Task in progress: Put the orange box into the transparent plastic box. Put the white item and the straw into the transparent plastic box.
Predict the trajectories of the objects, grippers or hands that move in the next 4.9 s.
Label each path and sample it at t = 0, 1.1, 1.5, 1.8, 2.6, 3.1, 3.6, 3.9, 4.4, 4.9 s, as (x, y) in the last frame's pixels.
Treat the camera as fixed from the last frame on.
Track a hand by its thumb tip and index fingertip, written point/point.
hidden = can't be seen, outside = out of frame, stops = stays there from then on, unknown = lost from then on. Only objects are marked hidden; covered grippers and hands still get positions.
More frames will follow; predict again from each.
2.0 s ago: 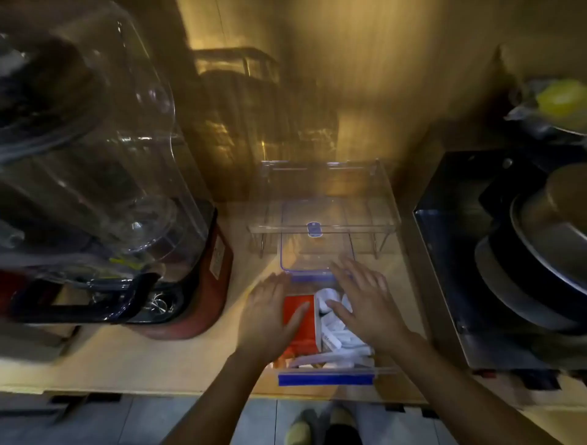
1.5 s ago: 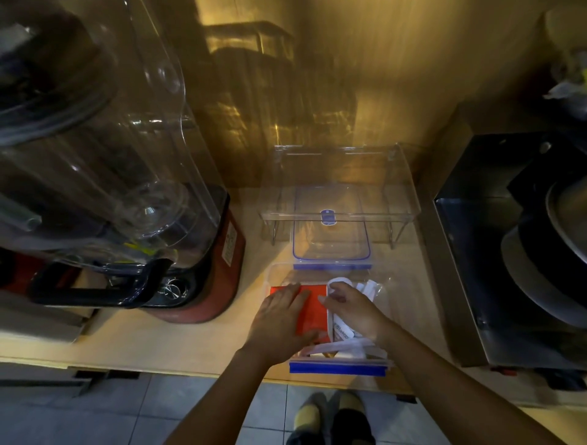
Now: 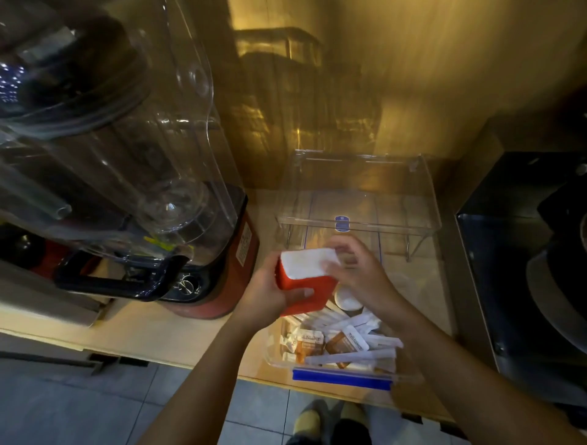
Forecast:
orange box with white end: (308, 281) (313, 288) (315, 297) (313, 297) (313, 303) (318, 305) (316, 304) stops
bunch of white wrapped straws: (350, 338) (328, 331) (344, 332) stops
left hand: (314, 289)/(295, 253) (308, 294)/(295, 262) (307, 295)/(304, 270) (302, 289)/(302, 263) (302, 286)/(285, 275) (307, 318)/(310, 267) (304, 330)/(301, 299) (292, 324)/(303, 298) (296, 321)/(303, 300) (293, 316)/(303, 296)
right hand: (319, 261)/(324, 242) (332, 337)/(325, 328) (333, 310)/(338, 303) (338, 312)/(331, 291) (313, 311)/(310, 271) (323, 301)/(326, 284) (328, 330)/(331, 280) (325, 323)/(328, 282) (324, 329)/(331, 314) (309, 343)/(316, 349)

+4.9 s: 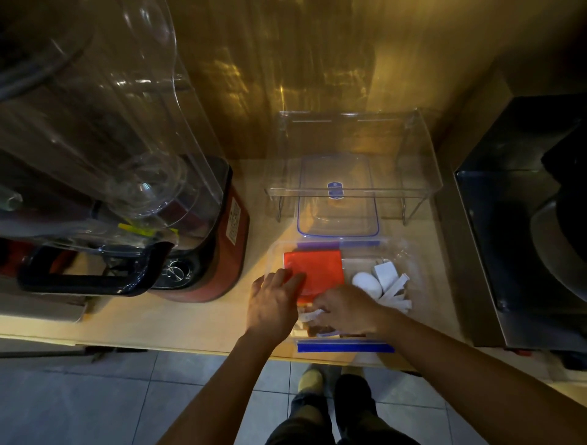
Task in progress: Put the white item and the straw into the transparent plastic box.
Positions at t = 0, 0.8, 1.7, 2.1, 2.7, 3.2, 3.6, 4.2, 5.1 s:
bunch of white wrapped straws: (316, 318) (316, 318) (316, 318) (352, 317) (332, 321) (329, 326) (333, 325) (349, 324) (351, 325)
small brown and white packet: hidden (352, 317) (360, 279) (363, 268) (363, 268) (363, 268) hidden hidden hidden
small brown and white packet: (314, 319) (358, 265) stops
left hand: (293, 291)/(302, 270) (300, 292)/(300, 271) (306, 290)/(301, 278) (305, 290)/(301, 276) (302, 286)/(301, 274) (304, 290)/(302, 276) (326, 318)/(336, 310) (327, 320)/(328, 304) (333, 317)/(336, 304)
right hand: (312, 317)/(318, 321) (351, 313)/(355, 311) (372, 274)/(371, 275) (364, 307)/(366, 306) (346, 320)/(347, 304) (342, 327)/(345, 317) (332, 329)/(330, 319) (372, 312)/(371, 319) (359, 324)/(355, 319)

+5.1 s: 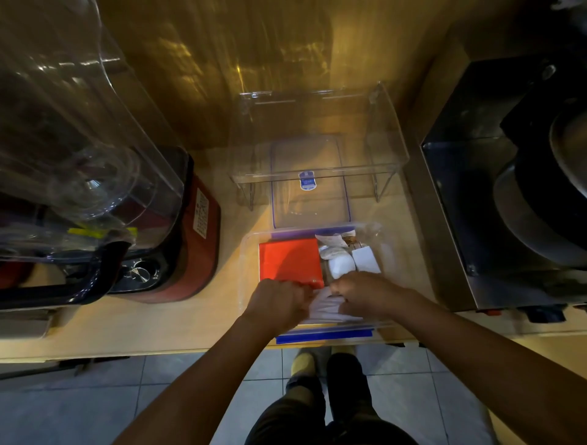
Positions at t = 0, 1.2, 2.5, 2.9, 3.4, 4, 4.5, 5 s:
bunch of white wrapped straws: (327, 306) (327, 306) (323, 307) (322, 307) (318, 308) (321, 308) (318, 308) (314, 309)
left hand: (313, 301)/(316, 287) (313, 315)/(326, 268) (316, 316)/(325, 266) (312, 317)/(324, 266) (303, 288)/(313, 252) (305, 309)/(312, 252) (305, 313)/(312, 254) (314, 269)/(311, 247)
right hand: (339, 304)/(335, 299) (353, 307)/(348, 298) (340, 296)/(334, 301) (340, 297)/(335, 303) (342, 292)/(333, 303) (341, 292)/(337, 298) (341, 294)/(334, 298) (348, 265)/(349, 256)

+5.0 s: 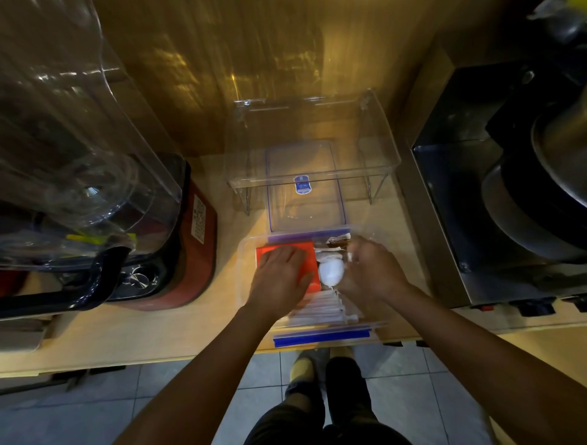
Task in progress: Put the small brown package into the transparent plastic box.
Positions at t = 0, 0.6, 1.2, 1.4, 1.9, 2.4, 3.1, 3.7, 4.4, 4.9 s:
small brown and white packet: hidden (327, 243) (309, 232) (312, 239) (318, 245) (311, 248) (320, 260) (323, 265) (314, 265) (313, 256)
small brown and white packet: (328, 251) (335, 244) (344, 235) (342, 233) (338, 235) (340, 237) (329, 250) (325, 263) (315, 264) (315, 254)
left hand: (312, 271)/(308, 250) (321, 244)/(309, 216) (301, 226)/(302, 231) (308, 232)/(307, 234) (324, 233)/(325, 237) (309, 240)/(313, 245) (312, 249)/(312, 251) (314, 252)/(317, 257) (301, 254)/(306, 253) (299, 249)/(304, 249)
right hand: (345, 266)/(345, 257) (336, 237)/(340, 244) (340, 228)/(346, 233) (344, 236)/(342, 225) (349, 250)/(337, 243) (350, 240)/(353, 243) (332, 259)/(334, 267) (322, 260)/(320, 259) (342, 239)/(338, 240) (346, 237)/(348, 237)

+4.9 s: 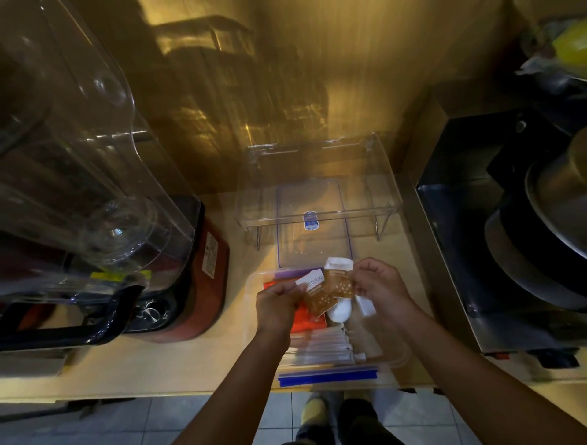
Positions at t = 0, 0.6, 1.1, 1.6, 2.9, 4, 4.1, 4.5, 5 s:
round white item: (339, 310) (339, 310) (339, 310) (339, 310) (339, 310) (339, 310) (339, 310) (338, 313) (346, 320)
small brown and white packet: (316, 294) (340, 308) (358, 323) (376, 343) stops
small brown and white packet: (317, 293) (341, 307) (359, 323) (377, 343) (371, 345) stops
small brown and white packet: (338, 277) (344, 302) (361, 321) (378, 342) (372, 344) stops
left hand: (303, 287)/(307, 287) (331, 289)/(332, 295) (346, 313)/(347, 314) (358, 326)/(364, 328) (369, 349)/(355, 337) (332, 320)/(323, 281) (335, 318)/(331, 289) (342, 319)/(333, 290) (344, 329)/(347, 295)
right hand: (349, 275)/(350, 276) (346, 295)/(349, 295) (353, 308)/(342, 284) (360, 314)/(361, 319) (371, 320)/(370, 315) (333, 317)/(335, 288) (337, 316)/(331, 285) (336, 335)/(334, 295) (355, 295)/(350, 291)

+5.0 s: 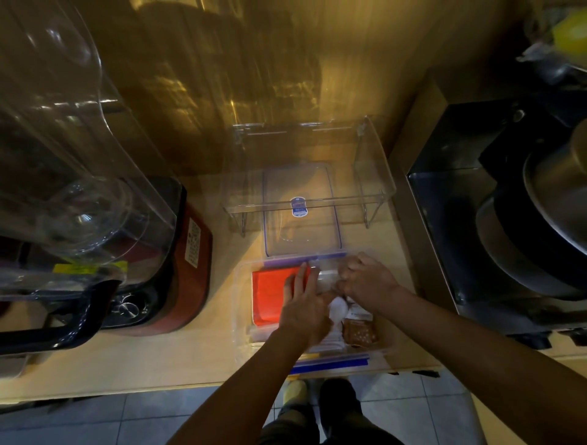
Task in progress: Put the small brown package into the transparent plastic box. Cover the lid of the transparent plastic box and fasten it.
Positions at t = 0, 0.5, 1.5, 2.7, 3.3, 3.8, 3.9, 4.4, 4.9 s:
clear lid with blue trim: (299, 207) (299, 207) (299, 207) (299, 207) (299, 207) (294, 199) (295, 197) (300, 203) (332, 238)
left hand: (333, 317)/(337, 283) (328, 313)/(340, 291) (303, 314)/(314, 269) (289, 266)/(292, 254) (283, 230)/(270, 239) (258, 232)/(265, 228) (259, 223)/(265, 220) (302, 235)/(312, 232) (263, 241)/(274, 245)
right hand: (345, 283)/(339, 279) (340, 282)/(339, 271) (334, 316)/(322, 291) (323, 274)/(324, 278) (319, 245)/(329, 253) (325, 224)/(329, 217) (329, 221)/(331, 215) (347, 212)/(345, 207) (392, 236)/(382, 230)

